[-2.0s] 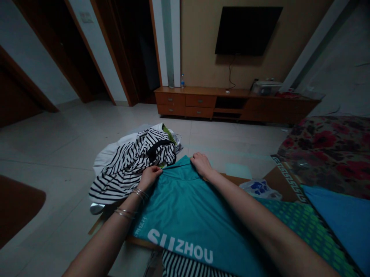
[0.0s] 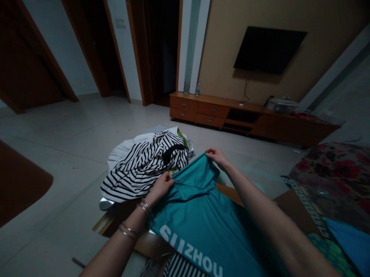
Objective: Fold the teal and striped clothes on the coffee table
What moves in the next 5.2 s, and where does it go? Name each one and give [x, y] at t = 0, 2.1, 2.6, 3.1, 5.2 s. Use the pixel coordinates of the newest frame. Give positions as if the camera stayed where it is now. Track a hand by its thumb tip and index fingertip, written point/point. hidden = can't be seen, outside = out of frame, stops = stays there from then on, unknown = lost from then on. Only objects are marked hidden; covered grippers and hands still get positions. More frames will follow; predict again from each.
teal SUZHOU T-shirt: [227, 229] outside outside outside outside
left hand: [173, 181]/[172, 180] outside/[103, 263] [152, 266]/[154, 244] outside/[214, 249] outside/[217, 253]
right hand: [206, 155]/[205, 152] outside [307, 276]/[289, 264] [209, 204]/[209, 206] [202, 186]/[207, 185]

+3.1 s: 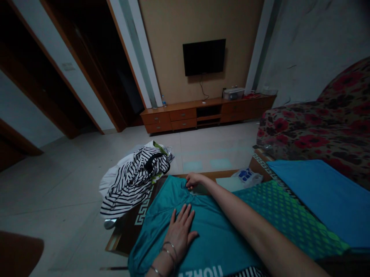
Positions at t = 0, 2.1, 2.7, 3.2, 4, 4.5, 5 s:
teal SUZHOU T-shirt: [219, 227] [215, 228] [205, 233] [199, 231] [198, 234] [199, 233] [201, 234]
left hand: [195, 234]/[196, 212] [197, 233]/[197, 213] [194, 229]/[192, 212] [136, 239]/[134, 231] [142, 241]/[142, 238] [139, 235]/[140, 240] [143, 238]/[137, 239]
right hand: [189, 187]/[189, 188] [180, 177]/[184, 176] [171, 179]/[173, 178] [154, 201]/[147, 204] [150, 212]/[143, 217] [149, 210]/[149, 210] [151, 207]/[148, 208]

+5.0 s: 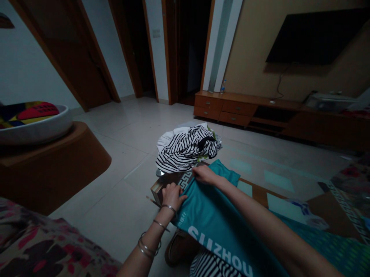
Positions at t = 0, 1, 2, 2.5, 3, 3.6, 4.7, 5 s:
teal SUZHOU T-shirt: [244, 229] [249, 228] [265, 238] [270, 241] [268, 240] [268, 239] [266, 243] [247, 224]
left hand: [186, 196]/[181, 194] [183, 193]/[181, 190] [195, 178]/[196, 177] [195, 178]/[196, 177] [195, 178]/[196, 177] [195, 178]/[196, 177] [195, 177]/[197, 176] [195, 176]/[195, 171]
right hand: [197, 176]/[194, 176] [223, 178]/[223, 172] [245, 218]/[234, 207] [238, 205]/[230, 199] [251, 189]/[245, 186] [228, 205]/[228, 205] [235, 196]/[233, 195] [223, 157]/[220, 156]

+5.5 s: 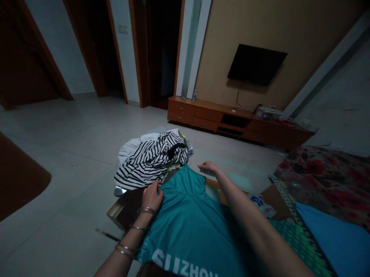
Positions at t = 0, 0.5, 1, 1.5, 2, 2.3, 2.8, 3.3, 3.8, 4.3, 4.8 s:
teal SUZHOU T-shirt: [223, 239] [228, 243] [228, 239] [226, 239] [224, 241] [222, 237] [234, 240] stops
left hand: [161, 191]/[162, 185] [162, 190]/[163, 185] [162, 190]/[163, 184] [162, 187]/[162, 182] [162, 184]/[163, 181] [164, 181]/[163, 178] [162, 217]/[166, 199] [152, 228]/[158, 207] [190, 215]/[191, 198] [221, 219]/[220, 202] [217, 222]/[214, 201]
right hand: [198, 166]/[202, 171] [207, 185]/[207, 183] [206, 175]/[206, 178] [208, 184]/[210, 179] [189, 172]/[187, 169] [189, 170]/[187, 165] [256, 225]/[255, 211] [296, 238]/[293, 226] [290, 229]/[287, 217] [241, 223]/[240, 209] [290, 242]/[287, 230]

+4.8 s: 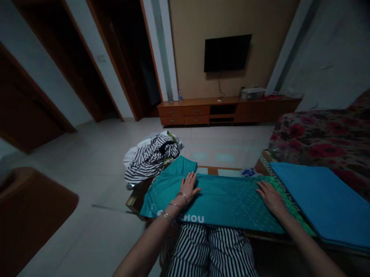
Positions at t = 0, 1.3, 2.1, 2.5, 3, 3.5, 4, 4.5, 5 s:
teal SUZHOU T-shirt: [217, 200] [217, 200] [205, 197] [207, 196] [211, 203] [214, 203] stops
left hand: [199, 188]/[196, 176] [165, 185]/[163, 177] [182, 188]/[177, 181] [179, 188]/[178, 182] [167, 197]/[170, 189] [163, 193]/[167, 188] [183, 186]/[185, 178] [192, 190]/[195, 190] [192, 207]/[194, 194]
right hand: [258, 191]/[258, 184] [239, 188]/[237, 183] [178, 167]/[179, 164] [175, 160]/[172, 159] [192, 202]/[186, 201] [197, 178]/[194, 176] [196, 188]/[194, 182] [201, 188]/[198, 188] [194, 178]/[190, 175]

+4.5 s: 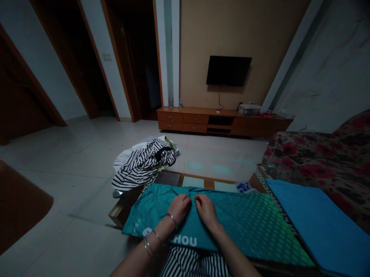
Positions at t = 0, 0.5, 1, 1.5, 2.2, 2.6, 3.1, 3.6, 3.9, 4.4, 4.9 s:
left hand: [188, 203]/[191, 204] [186, 223]/[189, 208] [156, 197]/[162, 186] [151, 187]/[155, 185] [163, 209]/[164, 208] [162, 216]/[163, 218] [174, 199]/[176, 189] [170, 197]/[166, 186] [162, 193]/[157, 184] [175, 184]/[178, 181] [248, 193]/[244, 186]
right hand: [198, 201]/[194, 201] [190, 190]/[187, 186] [185, 191]/[179, 188] [184, 195]/[182, 191] [199, 194]/[194, 190] [190, 191]/[186, 191] [180, 191]/[178, 185] [181, 196]/[183, 185] [184, 198]/[184, 188] [259, 212]/[252, 203] [299, 238]/[303, 234]

